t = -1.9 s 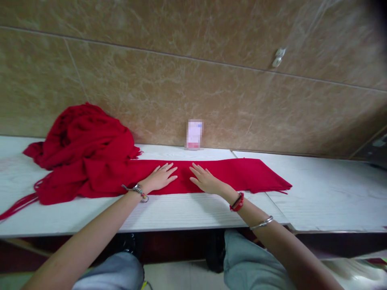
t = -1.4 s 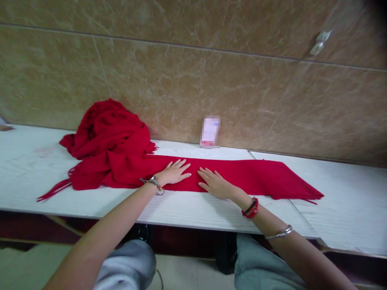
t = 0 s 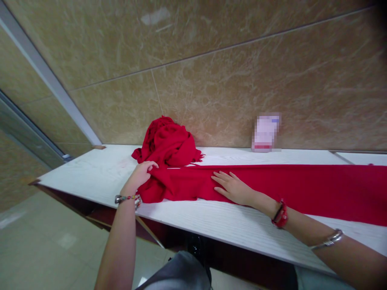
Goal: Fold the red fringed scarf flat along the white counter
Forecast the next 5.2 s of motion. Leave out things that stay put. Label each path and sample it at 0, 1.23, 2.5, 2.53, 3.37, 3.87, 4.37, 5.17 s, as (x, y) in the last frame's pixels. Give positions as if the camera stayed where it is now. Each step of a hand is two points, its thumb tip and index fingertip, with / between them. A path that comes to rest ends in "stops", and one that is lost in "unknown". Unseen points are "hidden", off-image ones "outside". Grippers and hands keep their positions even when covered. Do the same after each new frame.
left hand: (149, 173)/(158, 169) (135, 164)/(135, 159) (148, 176)/(145, 172) (149, 175)/(146, 172) (155, 172)/(150, 167) (148, 169)/(147, 165) (152, 176)/(148, 176) (145, 172)/(142, 164)

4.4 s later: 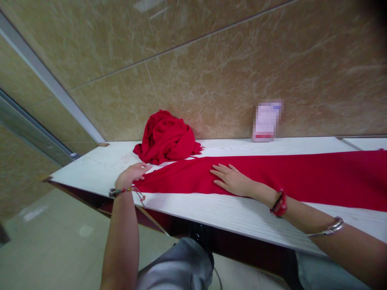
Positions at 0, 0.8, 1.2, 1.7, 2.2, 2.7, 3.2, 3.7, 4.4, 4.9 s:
left hand: (152, 170)/(148, 171) (146, 167)/(143, 159) (148, 174)/(144, 166) unknown

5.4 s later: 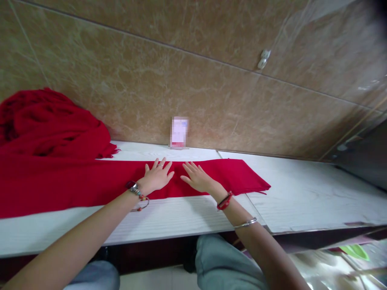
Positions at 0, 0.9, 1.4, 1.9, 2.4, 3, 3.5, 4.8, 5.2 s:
right hand: (182, 179)/(183, 166) (228, 160)/(227, 154) (170, 192)/(170, 177) (171, 192)/(169, 179) (176, 189)/(166, 187) (172, 193)/(173, 196) (169, 198)/(164, 198) (169, 204)/(158, 196) (172, 192)/(166, 178)

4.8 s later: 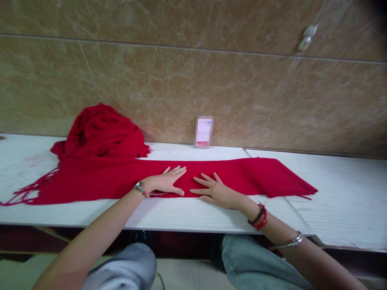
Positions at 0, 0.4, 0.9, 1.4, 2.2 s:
left hand: (185, 191)/(188, 171) (184, 179)/(186, 167) (177, 169)/(175, 161) (176, 169)/(175, 161) (191, 182)/(193, 169)
right hand: (200, 199)/(189, 191) (202, 188)/(195, 175) (187, 171)/(187, 159) (233, 169)/(228, 165) (217, 183)/(212, 171)

